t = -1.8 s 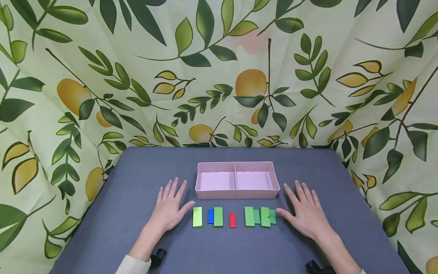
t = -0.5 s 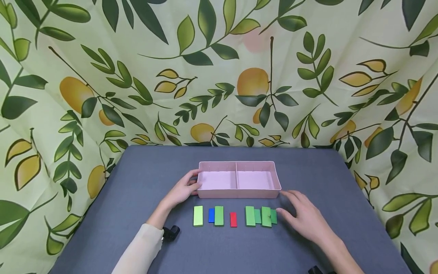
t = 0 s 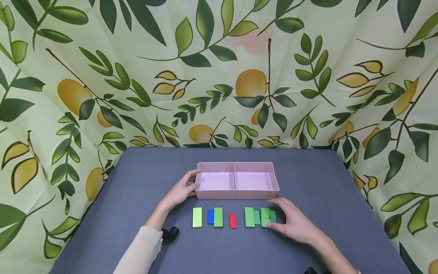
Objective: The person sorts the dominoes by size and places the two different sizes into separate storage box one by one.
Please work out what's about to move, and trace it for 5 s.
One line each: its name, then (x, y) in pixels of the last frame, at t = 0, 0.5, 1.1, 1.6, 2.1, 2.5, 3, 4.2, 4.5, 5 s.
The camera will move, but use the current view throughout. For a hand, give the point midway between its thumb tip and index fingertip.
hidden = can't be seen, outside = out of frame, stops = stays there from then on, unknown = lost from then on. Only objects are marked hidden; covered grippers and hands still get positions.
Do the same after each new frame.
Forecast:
large green domino with a dark mark: (265, 217) (265, 217) (265, 215) (263, 207) (258, 194) (253, 182) (245, 174) (238, 181) stops
right hand: (270, 215) (267, 220) (266, 219) (264, 211) (260, 198) (255, 186) (246, 176) (241, 182) (241, 180) (241, 185)

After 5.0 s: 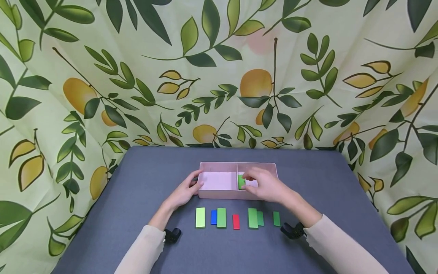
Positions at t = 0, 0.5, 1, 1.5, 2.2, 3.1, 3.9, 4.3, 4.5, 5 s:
large green domino: (253, 218) (253, 218) (253, 218) (252, 219) (251, 217) (254, 198) (256, 179) (254, 175) (252, 175) (249, 178)
right hand: (245, 185) (248, 202) (249, 218) (250, 224) (248, 221) (251, 200) (254, 181) (251, 177) (250, 177) (248, 181)

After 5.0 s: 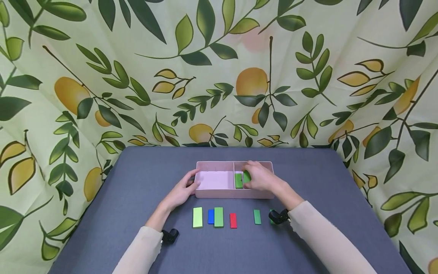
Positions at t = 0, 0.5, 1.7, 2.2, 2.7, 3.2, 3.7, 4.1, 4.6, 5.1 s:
large green domino: (218, 217) (218, 217) (218, 217) (218, 217) (218, 217) (218, 219) (219, 219) (223, 219) (232, 215) (240, 196)
right hand: (245, 180) (242, 182) (237, 184) (231, 198) (221, 215) (215, 223) (216, 222) (220, 223) (229, 218) (237, 199)

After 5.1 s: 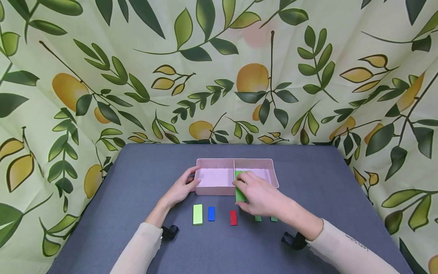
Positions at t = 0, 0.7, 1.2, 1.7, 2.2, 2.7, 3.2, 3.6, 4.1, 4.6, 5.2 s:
large green domino: (240, 194) (251, 173) (254, 172) (254, 174) (252, 177) stops
right hand: (237, 196) (249, 174) (253, 173) (253, 178) (251, 179) (252, 174) (246, 179) (233, 186) (218, 199) (206, 211) (199, 224)

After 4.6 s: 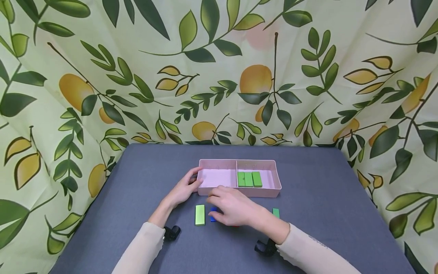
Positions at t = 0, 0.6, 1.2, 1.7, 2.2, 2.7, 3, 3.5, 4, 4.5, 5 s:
large lime-green domino: (200, 215) (200, 215) (200, 217) (206, 220) (214, 215) (226, 213) (237, 202) (252, 185) (262, 173) stops
right hand: (209, 212) (201, 224) (198, 224) (205, 228) (212, 225) (225, 221) (236, 210) (252, 192) (262, 178) (265, 176) (265, 180)

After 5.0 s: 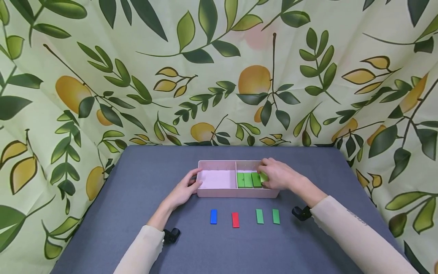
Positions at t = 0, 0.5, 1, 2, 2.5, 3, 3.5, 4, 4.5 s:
left hand: (203, 177) (203, 177) (203, 177) (203, 177) (203, 177) (203, 176) (198, 178) (206, 192) (219, 211)
right hand: (264, 181) (264, 183) (262, 177) (274, 174) (279, 179) stops

